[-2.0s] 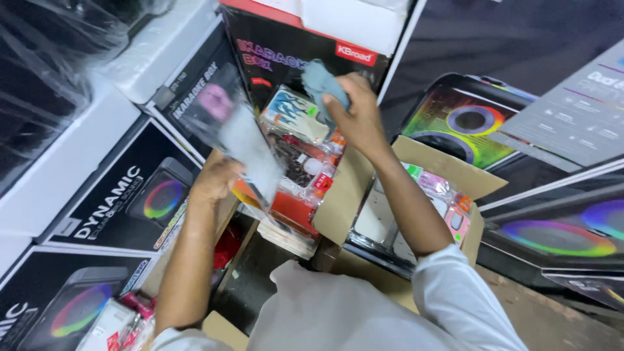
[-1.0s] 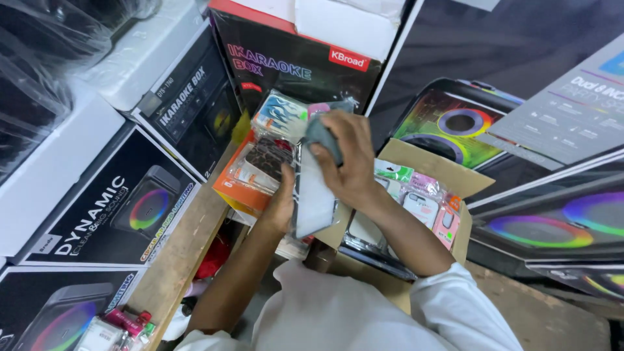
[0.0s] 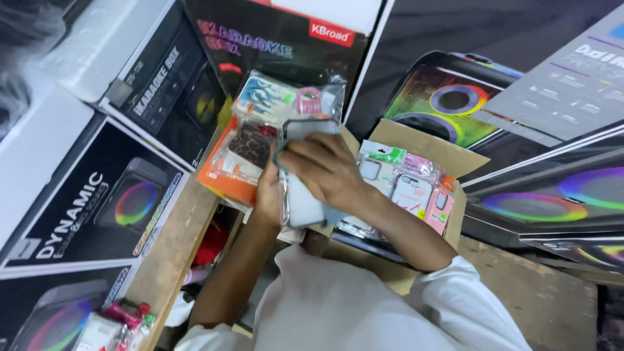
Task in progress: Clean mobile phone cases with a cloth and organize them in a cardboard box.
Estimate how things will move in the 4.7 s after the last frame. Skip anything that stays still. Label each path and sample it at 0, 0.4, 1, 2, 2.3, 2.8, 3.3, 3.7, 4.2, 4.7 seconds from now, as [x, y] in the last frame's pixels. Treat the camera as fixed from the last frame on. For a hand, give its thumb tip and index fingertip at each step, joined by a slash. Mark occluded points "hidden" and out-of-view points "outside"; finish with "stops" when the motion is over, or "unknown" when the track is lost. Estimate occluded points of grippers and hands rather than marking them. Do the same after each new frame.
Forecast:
blue-grey cleaning cloth: [297, 168] [338, 135] [350, 169] [308, 157] [296, 172] [306, 165] [316, 147] [317, 152] [300, 172] [296, 169]
black-edged clear phone case in packet: [308, 168] [307, 173] [266, 143] [278, 129] [298, 143] [302, 167] [305, 178] [311, 182] [310, 172] [312, 180]
left hand: [274, 143]/[301, 147] [272, 158]/[299, 154] [227, 130]/[259, 113] [239, 153]/[279, 123] [250, 133]/[291, 135] [261, 155]/[290, 152] [268, 161]/[300, 148] [277, 161]/[308, 153] [269, 160]/[299, 154] [265, 163]/[289, 156]
right hand: [290, 167]/[275, 156] [330, 138]/[327, 119] [353, 180]/[348, 163] [302, 172]/[304, 152] [290, 181]/[284, 166] [298, 168]/[293, 150] [312, 145]/[309, 133] [311, 150]/[308, 141] [289, 181]/[289, 165] [278, 183]/[273, 160]

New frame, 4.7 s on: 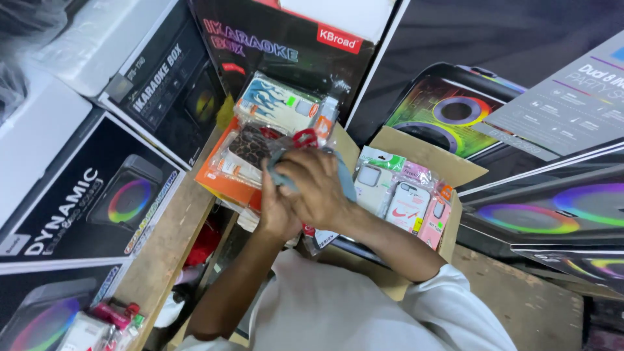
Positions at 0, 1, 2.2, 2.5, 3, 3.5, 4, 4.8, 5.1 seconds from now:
blue-grey cleaning cloth: [297, 174] [359, 208] [302, 185] [291, 193] [271, 144] [282, 104] [322, 110] stops
black-edged clear phone case in packet: [312, 185] [260, 170] [285, 190] [281, 185] [241, 179] [229, 174] [362, 210] [410, 221] [408, 221]
left hand: [266, 166]/[289, 160] [232, 149]/[231, 136] [222, 157]/[270, 146] [219, 147]/[265, 139] [164, 144]/[221, 133] [149, 125]/[209, 121] [346, 201]/[342, 163] [406, 225]/[412, 208] [417, 273]/[430, 222]
right hand: [279, 187]/[274, 164] [356, 212]/[352, 201] [301, 199]/[295, 184] [296, 204]/[286, 191] [275, 160]/[268, 151] [264, 119]/[260, 94] [380, 226]/[398, 197] [428, 233]/[437, 218] [425, 268]/[443, 235]

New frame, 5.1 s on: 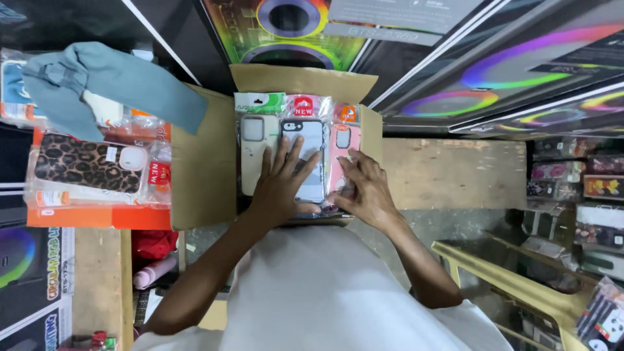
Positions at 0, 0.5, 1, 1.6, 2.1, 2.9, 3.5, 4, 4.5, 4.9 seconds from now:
blue-grey cleaning cloth: [107, 86] [107, 86] [107, 86] [107, 86] [107, 86] [136, 20] outside outside outside [77, 97]
black-edged clear phone case in packet: [303, 159] [296, 155] [296, 154] [302, 138] stops
blue flame phone case in packet: [63, 96] [63, 96] [63, 96] [63, 96] [63, 96] [99, 91] [96, 128] [128, 180] [73, 182] [55, 200]
left hand: [322, 213]/[318, 154] [307, 217]/[321, 152] [302, 204]/[320, 153] [283, 182]/[270, 154] outside [85, 138]/[56, 60] [5, 140]/[69, 123] [109, 195]/[121, 167] [113, 198]/[59, 142] [50, 190]/[49, 156]
right hand: [332, 202]/[339, 160] [336, 207]/[334, 156] [339, 204]/[334, 154] [335, 178]/[334, 145] [127, 138]/[121, 85] [80, 36]/outside outside outside outside [1, 129]/[26, 94]

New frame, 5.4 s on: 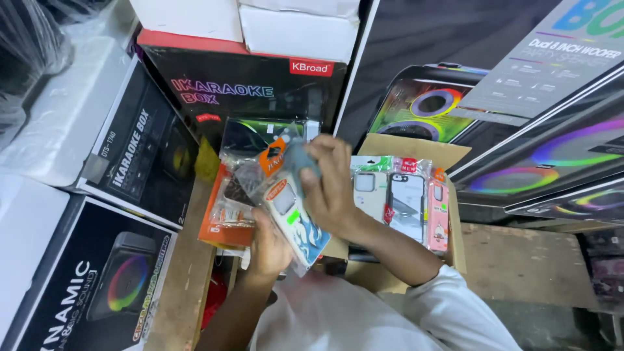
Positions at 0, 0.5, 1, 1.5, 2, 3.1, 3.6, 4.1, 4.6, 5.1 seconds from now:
blue-grey cleaning cloth: [300, 161] [276, 197] [294, 147] [305, 137] [305, 137] [308, 172] [339, 180] [424, 207] [386, 227] [428, 203]
blue flame phone case in packet: [295, 214] [274, 192] [234, 195] [349, 184] [408, 210] [405, 218] [405, 218] [405, 218] [405, 218] hidden
green-black phone case in packet: [265, 135] [265, 135] [265, 135] [265, 135] [265, 135] [265, 135] [312, 145] [334, 148] [453, 178] [411, 182]
left hand: [253, 211]/[286, 182] [221, 167]/[277, 159] [206, 194]/[218, 177] [331, 187]/[294, 147] [404, 213]/[394, 190] [229, 160]/[239, 145] [285, 166]/[289, 123] [305, 175]/[315, 129] [370, 203]/[373, 171] [356, 177]/[376, 175]
right hand: [305, 170]/[296, 150] [279, 212]/[268, 192] [299, 159]/[297, 136] [362, 192]/[373, 153] [404, 228]/[424, 202] [320, 175]/[321, 154] [353, 180]/[341, 179] [437, 210]/[435, 211] [386, 235]/[364, 210] [415, 215]/[419, 180]

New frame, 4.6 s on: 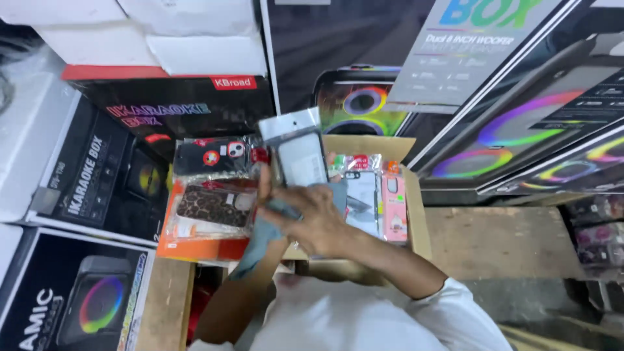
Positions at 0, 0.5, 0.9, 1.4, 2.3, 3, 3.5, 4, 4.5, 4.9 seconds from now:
blue-grey cleaning cloth: [273, 226] [313, 194] [332, 183] [343, 174] [368, 192] [342, 176] [329, 199] [312, 205] [292, 217] [225, 210]
green-black phone case in packet: [302, 168] [320, 173] [332, 188] [333, 196] [340, 194] [335, 199] [327, 189] [312, 197] [252, 200] [188, 214]
left hand: [274, 203]/[268, 171] [288, 175]/[308, 169] [317, 176]/[344, 175] [316, 174]/[343, 165] [335, 191]/[328, 167] [301, 186]/[322, 161] [294, 162]/[333, 163] [274, 166]/[314, 166] [205, 181]/[242, 167] [129, 210]/[164, 187]
right hand: [283, 233]/[259, 212] [312, 206]/[315, 171] [333, 188]/[333, 153] [343, 171]/[345, 143] [376, 185]/[390, 162] [351, 174]/[339, 144] [345, 198]/[320, 182] [332, 204]/[303, 197] [292, 222]/[272, 215] [215, 222]/[192, 219]

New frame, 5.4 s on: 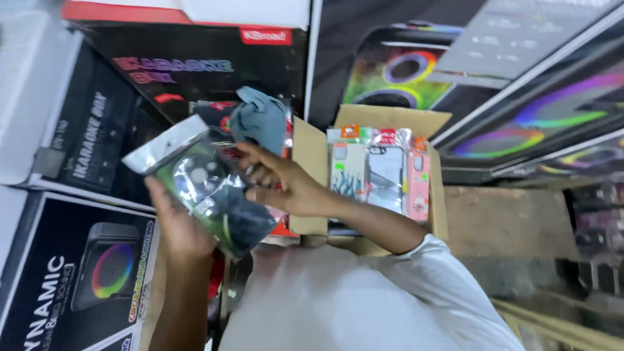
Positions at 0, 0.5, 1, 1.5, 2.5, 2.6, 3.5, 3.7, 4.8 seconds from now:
blue-grey cleaning cloth: [259, 119] [259, 119] [259, 119] [259, 119] [241, 118] [252, 110] [243, 214] [243, 206] [194, 192]
green-black phone case in packet: [213, 193] [391, 185] [402, 177] [401, 178] [369, 174] stops
leopard print phone case in packet: [229, 174] [229, 174] [229, 174] [229, 174] [238, 193] [236, 194] [171, 155] [153, 165] [213, 190]
left hand: [143, 182]/[174, 162] [373, 192]/[367, 160] [384, 226]/[401, 177] [382, 223]/[402, 177] [237, 220]/[239, 170] [236, 222]/[239, 170] [138, 156]/[152, 132] [111, 176]/[126, 140] [196, 178]/[181, 139]
right hand: [250, 197]/[243, 144] [388, 198]/[405, 168] [402, 217]/[410, 177] [399, 223]/[400, 185] [251, 128]/[240, 106] [259, 117]/[253, 86] [233, 159]/[238, 132] [250, 215]/[232, 191] [205, 200]/[193, 166]

